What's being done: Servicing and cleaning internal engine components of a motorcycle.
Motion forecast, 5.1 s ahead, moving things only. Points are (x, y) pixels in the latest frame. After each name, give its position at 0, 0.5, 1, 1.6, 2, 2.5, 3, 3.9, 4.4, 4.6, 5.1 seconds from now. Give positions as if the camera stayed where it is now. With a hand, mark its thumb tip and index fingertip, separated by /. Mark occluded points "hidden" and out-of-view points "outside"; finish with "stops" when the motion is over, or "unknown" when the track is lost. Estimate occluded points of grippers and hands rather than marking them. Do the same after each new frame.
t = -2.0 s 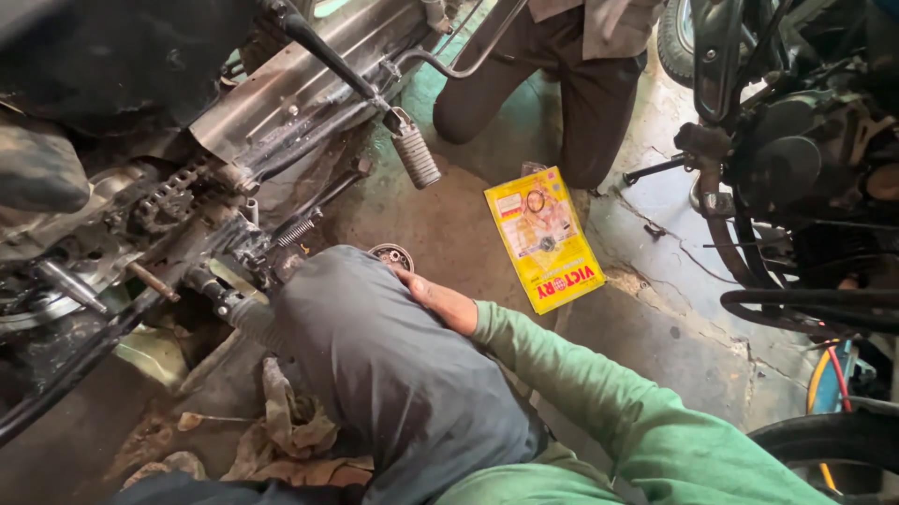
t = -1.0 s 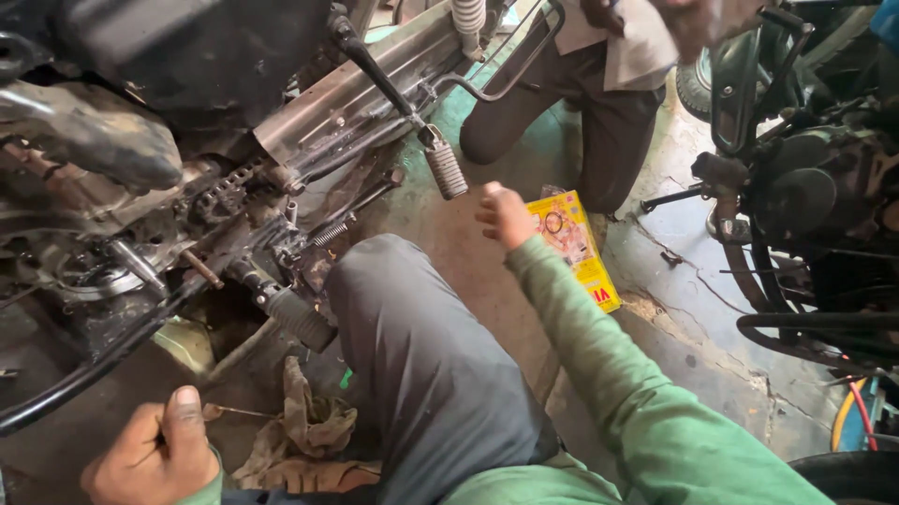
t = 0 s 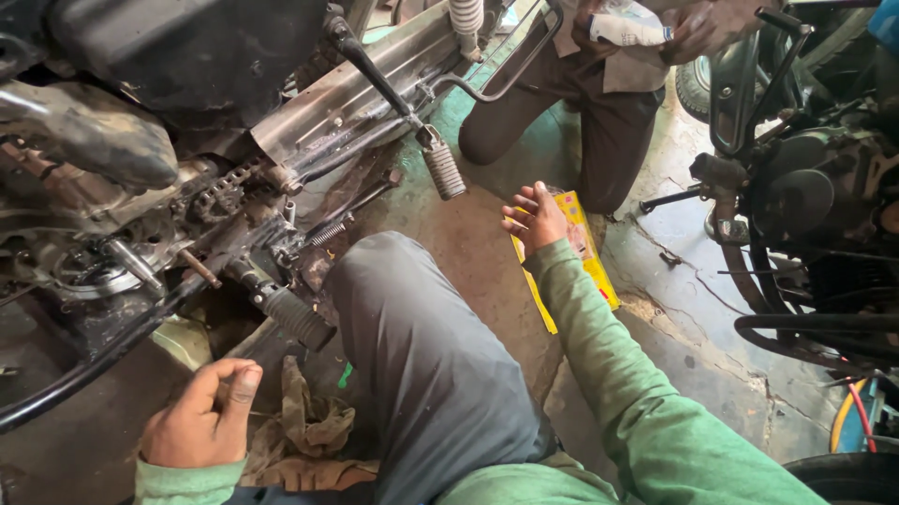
large black oil seal ring: hidden hidden hidden hidden hidden hidden (593, 81) (594, 161) (452, 236) (354, 288) (301, 341)
left hand: (256, 373)/(243, 366) (261, 370)/(246, 364) (266, 373)/(250, 360) (267, 374)/(252, 362) (268, 376)/(252, 363) (265, 376)/(248, 363) (264, 381)/(247, 366) (272, 378)/(255, 364) (350, 359)/(332, 334) (345, 340)/(299, 302) (308, 377)/(249, 345)
right hand: (540, 185)/(523, 190) (555, 182)/(534, 187) (565, 186)/(545, 190) (566, 186)/(545, 190) (568, 185)/(545, 190) (595, 153)/(568, 151) (622, 71)/(588, 85) (610, 150)/(594, 150) (463, 224)/(448, 192) (370, 267)/(326, 244) (328, 337)/(303, 320)

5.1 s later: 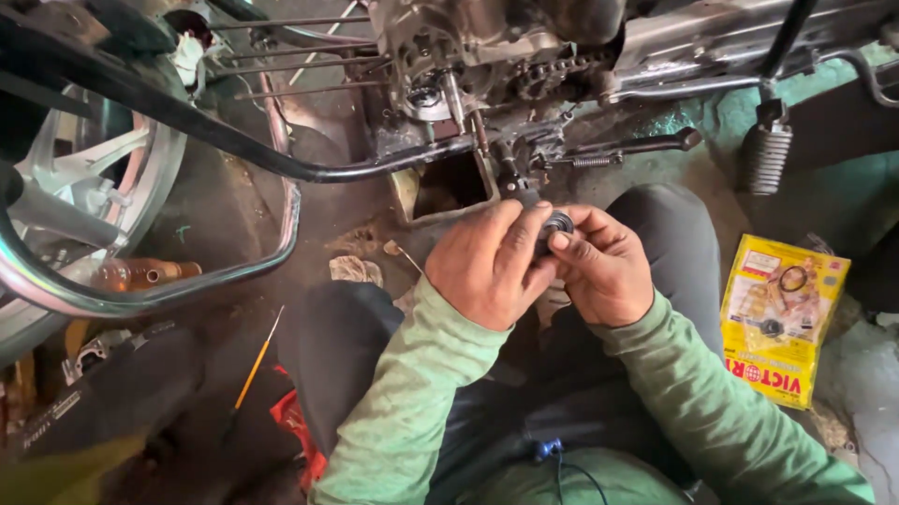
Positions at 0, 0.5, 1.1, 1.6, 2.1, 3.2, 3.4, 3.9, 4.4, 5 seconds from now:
large black oil seal ring: (553, 231) (564, 224) (555, 248) (541, 270) (550, 284) (326, 378) (363, 387) (357, 422) (368, 405) (380, 387)
small black oil seal ring: hidden (556, 237) (528, 240) (511, 254) (588, 300) (511, 288) hidden hidden hidden hidden
round silver metal cover plate: hidden hidden hidden hidden hidden outside outside outside outside (198, 431)
left hand: (549, 264)/(545, 206) (532, 239)/(520, 221) (527, 265)/(529, 220) (532, 270)/(495, 230) (563, 326)/(543, 252) (372, 397)/(305, 357) (391, 403)/(341, 376) (392, 430)/(340, 416) (418, 396)/(387, 375) (402, 398)/(371, 380)
right hand: (563, 244)/(548, 215) (578, 229)/(557, 206) (589, 218)/(534, 205) (630, 213)/(529, 211) (634, 264)/(528, 218) (501, 244)/(458, 245) (289, 316)/(268, 320) (206, 400)/(196, 388) (106, 501)/(122, 456) (236, 352)/(253, 354)

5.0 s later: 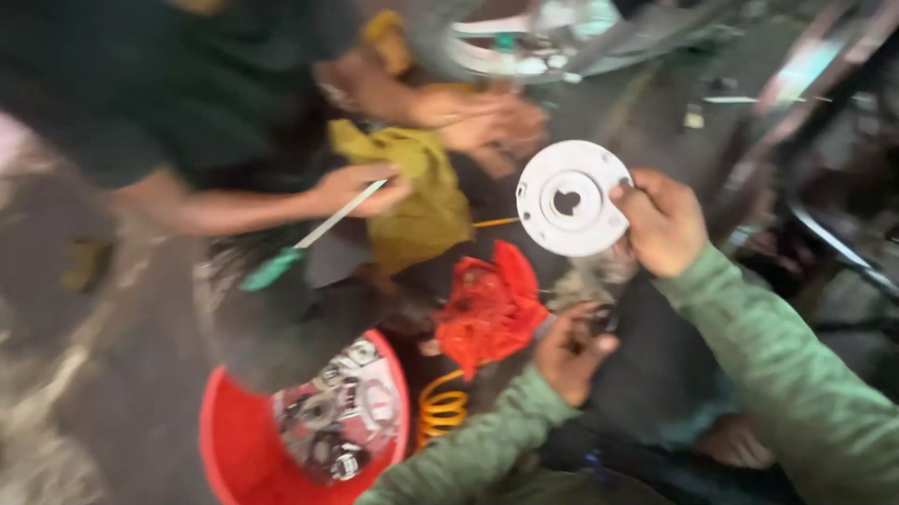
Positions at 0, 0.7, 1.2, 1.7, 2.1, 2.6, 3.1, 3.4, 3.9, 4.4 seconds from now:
large black oil seal ring: (601, 320) (799, 361) (772, 358) (750, 353) (744, 364) (758, 387) (753, 392) (751, 399) (755, 394) (753, 391)
round silver metal cover plate: (573, 198) (838, 355) (807, 356) (797, 348) (800, 350) (819, 366) (820, 373) (819, 381) (824, 379) (814, 375)
left hand: (610, 344)/(598, 308) (785, 393)/(820, 333) (752, 387)/(794, 319) (720, 329)/(766, 312) (748, 345)/(757, 273) (753, 374)/(771, 319) (762, 383)/(773, 328) (761, 388)/(761, 345) (759, 383)/(753, 340) (744, 397)/(758, 319)
right hand: (617, 189)/(605, 202) (831, 370)/(794, 353) (797, 365)/(766, 349) (765, 366)/(764, 339) (759, 386)/(773, 359) (770, 411)/(790, 376) (759, 409)/(792, 384) (755, 421)/(786, 391) (747, 418)/(788, 369) (738, 422)/(789, 348)

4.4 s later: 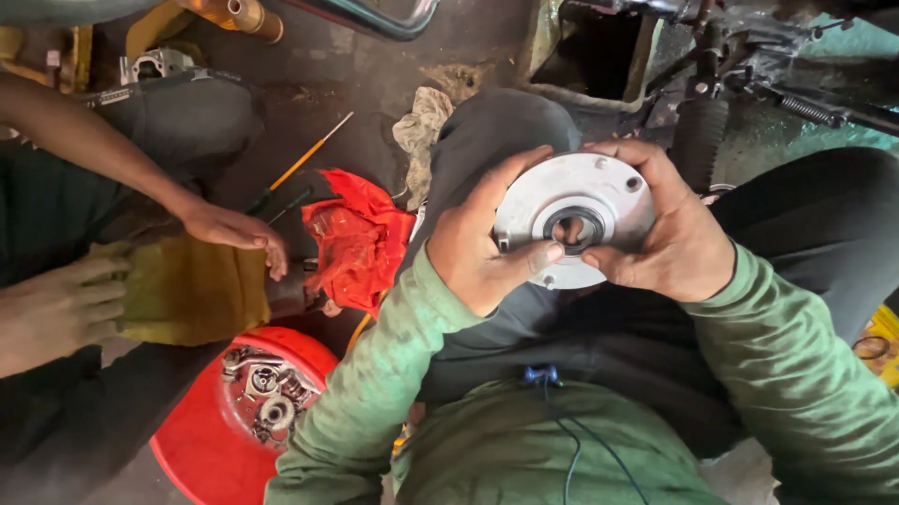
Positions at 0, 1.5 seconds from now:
right hand: (585, 262)/(593, 153) (582, 245)/(580, 169)

